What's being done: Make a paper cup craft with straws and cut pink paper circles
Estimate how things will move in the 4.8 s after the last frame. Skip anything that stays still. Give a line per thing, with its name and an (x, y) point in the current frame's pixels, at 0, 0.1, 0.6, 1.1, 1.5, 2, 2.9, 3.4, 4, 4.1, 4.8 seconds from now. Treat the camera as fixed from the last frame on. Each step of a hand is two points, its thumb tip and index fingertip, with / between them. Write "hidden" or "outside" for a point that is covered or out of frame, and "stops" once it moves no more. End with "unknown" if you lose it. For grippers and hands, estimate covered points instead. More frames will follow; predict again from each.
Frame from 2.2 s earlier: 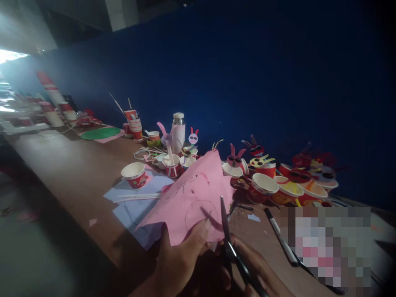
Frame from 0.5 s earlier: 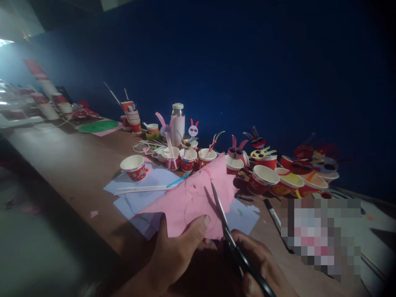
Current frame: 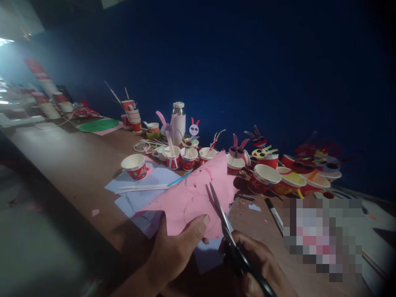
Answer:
pink paper sheet: (194, 198) (194, 198) (196, 200) (196, 200) (194, 202) (194, 202) (191, 203) (190, 204) (192, 210) stops
black-handled scissors: (228, 234) (227, 234) (229, 233) (227, 233) (225, 234) (227, 236) (223, 237) (220, 238) (220, 243) stops
right hand: (244, 282)/(226, 263) (242, 282)/(225, 263) (246, 282)/(227, 262) (242, 281)/(225, 264) (239, 283)/(225, 264) (241, 281)/(222, 262) (239, 285)/(221, 265) (232, 289)/(224, 269) (234, 290)/(224, 274) (233, 291)/(222, 273) (232, 296)/(222, 275)

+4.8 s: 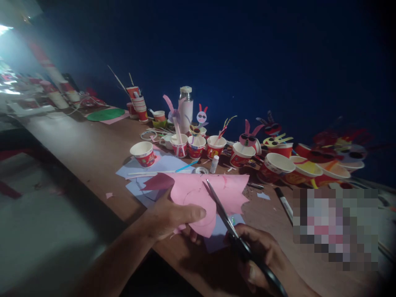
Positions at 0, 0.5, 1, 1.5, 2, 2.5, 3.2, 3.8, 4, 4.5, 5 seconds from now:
pink paper sheet: (203, 195) (200, 195) (201, 195) (199, 195) (197, 196) (197, 195) (195, 194) (194, 192) stops
black-handled scissors: (231, 227) (229, 227) (230, 228) (229, 230) (227, 232) (228, 227) (224, 231) (225, 234) stops
left hand: (206, 212)/(203, 227) (203, 213)/(203, 225) (203, 217)/(201, 222) (199, 217)/(198, 216) (191, 219)/(195, 212) (197, 202)/(199, 193) (198, 202)/(199, 199) (200, 203)/(201, 198) (197, 203)/(198, 198) (196, 204)/(198, 197) (195, 205)/(196, 200)
right hand: (244, 273)/(232, 254) (244, 278)/(232, 256) (246, 275)/(231, 255) (243, 275)/(231, 255) (240, 281)/(228, 258) (235, 268)/(228, 253) (239, 275)/(230, 262) (238, 283)/(233, 265) (237, 284)/(241, 266) (234, 286)/(230, 265) (238, 286)/(225, 263)

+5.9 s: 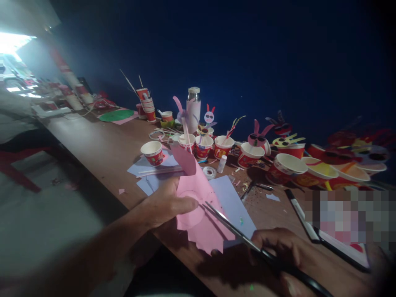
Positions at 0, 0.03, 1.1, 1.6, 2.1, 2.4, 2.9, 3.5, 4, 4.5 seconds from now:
pink paper sheet: (198, 196) (198, 196) (201, 194) (204, 194) (208, 197) (209, 200) (209, 200) (209, 199) (213, 192) (211, 193)
black-handled scissors: (244, 238) (244, 238) (239, 235) (237, 236) (239, 235) (239, 235) (239, 236) (239, 237) (241, 224) (240, 229)
left hand: (199, 204)/(204, 196) (200, 204)/(206, 196) (203, 204)/(207, 183) (207, 208)/(214, 187) (215, 218)/(222, 202) (216, 220)/(225, 206) (216, 221)/(229, 204) (216, 221)/(227, 203) (219, 209)/(222, 203) (216, 200)/(212, 212)
right hand: outside/(260, 271) outside/(259, 271) (261, 284)/(249, 262) (258, 292)/(244, 265) (254, 284)/(249, 266) (254, 286)/(242, 263) (252, 281)/(245, 264) (254, 283)/(245, 265) (254, 271)/(242, 253) (256, 274)/(237, 254)

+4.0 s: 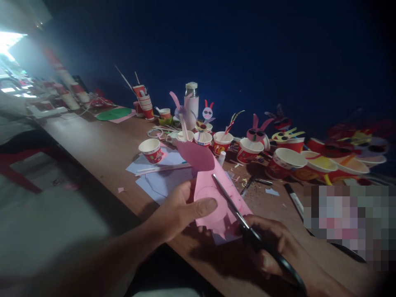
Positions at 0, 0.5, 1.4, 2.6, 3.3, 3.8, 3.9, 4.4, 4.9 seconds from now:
left hand: (218, 204)/(221, 198) (214, 195)/(211, 207) (216, 195)/(213, 204) (214, 192)/(212, 200) (210, 195)/(207, 204) (211, 195)/(207, 205) (211, 196)/(206, 205) (201, 190)/(204, 183) (215, 186)/(213, 183)
right hand: (253, 264)/(241, 247) (255, 267)/(237, 248) (251, 264)/(245, 251) (249, 265)/(238, 249) (252, 268)/(240, 253) (248, 267)/(238, 252) (248, 267)/(237, 251) (250, 257)/(237, 241) (249, 262)/(235, 246)

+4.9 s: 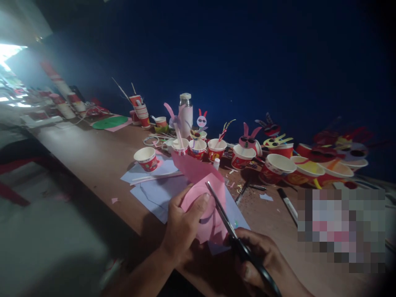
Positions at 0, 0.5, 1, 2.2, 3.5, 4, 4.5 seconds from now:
pink paper sheet: (205, 196) (202, 195) (202, 196) (201, 192) hidden (251, 209) (228, 236)
black-handled scissors: (229, 228) (228, 228) (229, 229) (228, 229) (238, 245) (231, 248) (224, 251)
left hand: (207, 194)/(206, 191) (205, 197)/(202, 190) (206, 199)/(205, 201) (201, 195)/(202, 196) unknown
right hand: (241, 272)/(229, 256) (243, 279)/(229, 258) (240, 285)/(228, 259) (238, 282)/(229, 257) outside/(233, 276) unknown

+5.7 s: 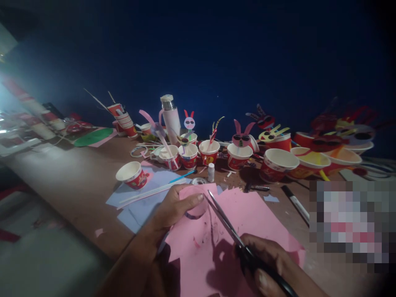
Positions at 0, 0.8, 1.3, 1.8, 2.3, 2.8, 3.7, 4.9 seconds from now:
pink paper sheet: (228, 239) (237, 237) (243, 240) (242, 240) (244, 241) (245, 242) (246, 242) (249, 243)
left hand: (206, 197)/(207, 196) (211, 197)/(210, 192) (215, 204)/(219, 194) (217, 205)/(216, 198) (219, 210)/(220, 203) (219, 211)/(223, 209) (220, 211)/(222, 206) (220, 211)/(220, 211)
right hand: (254, 277)/(240, 269) (247, 277)/(241, 268) (245, 274)/(243, 266) (248, 271)/(243, 268) (243, 267)/(243, 266) stops

